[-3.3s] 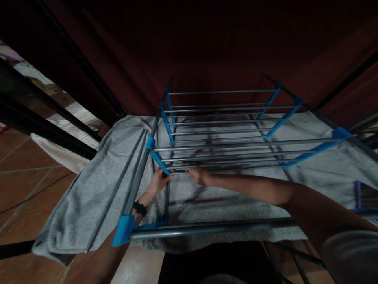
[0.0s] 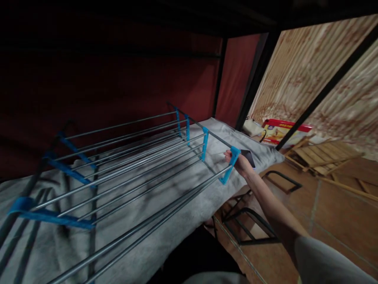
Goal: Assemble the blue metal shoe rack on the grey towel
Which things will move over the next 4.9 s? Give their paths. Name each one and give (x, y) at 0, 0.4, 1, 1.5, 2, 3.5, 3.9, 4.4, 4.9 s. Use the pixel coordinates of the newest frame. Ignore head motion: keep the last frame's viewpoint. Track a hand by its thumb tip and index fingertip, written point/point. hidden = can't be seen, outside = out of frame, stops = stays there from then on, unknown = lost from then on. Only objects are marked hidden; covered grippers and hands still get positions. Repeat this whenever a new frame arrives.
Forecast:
blue metal shoe rack: (133, 177) (136, 175) (144, 171) (145, 171) (147, 171) (140, 178) (131, 192) (147, 184) (143, 185)
right hand: (230, 153)/(226, 155) (239, 153)/(229, 153) (238, 150)/(229, 147) (238, 151)/(228, 147) unknown

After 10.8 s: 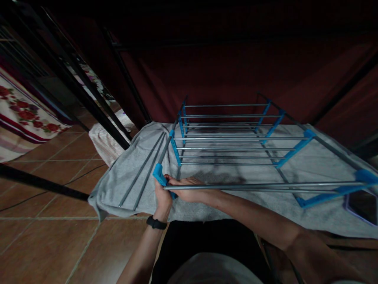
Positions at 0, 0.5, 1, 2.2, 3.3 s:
left hand: (161, 177)/(168, 179) (160, 176)/(173, 177) (163, 177)/(171, 177) (171, 182)/(160, 164) (168, 180)/(162, 167)

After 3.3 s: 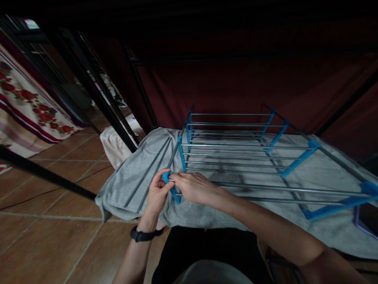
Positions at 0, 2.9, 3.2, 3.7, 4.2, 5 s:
blue metal shoe rack: (239, 159) (243, 147) (245, 147) (238, 148) stops
left hand: (174, 182)/(169, 170) (290, 191)/(290, 186) (294, 189)/(291, 184) (295, 189)/(290, 182) (290, 190)/(288, 185) (288, 189)/(288, 186)
right hand: (178, 184)/(172, 183) (229, 191)/(219, 187) outside (353, 191)/(362, 181) (346, 193)/(357, 182) (346, 193)/(352, 184)

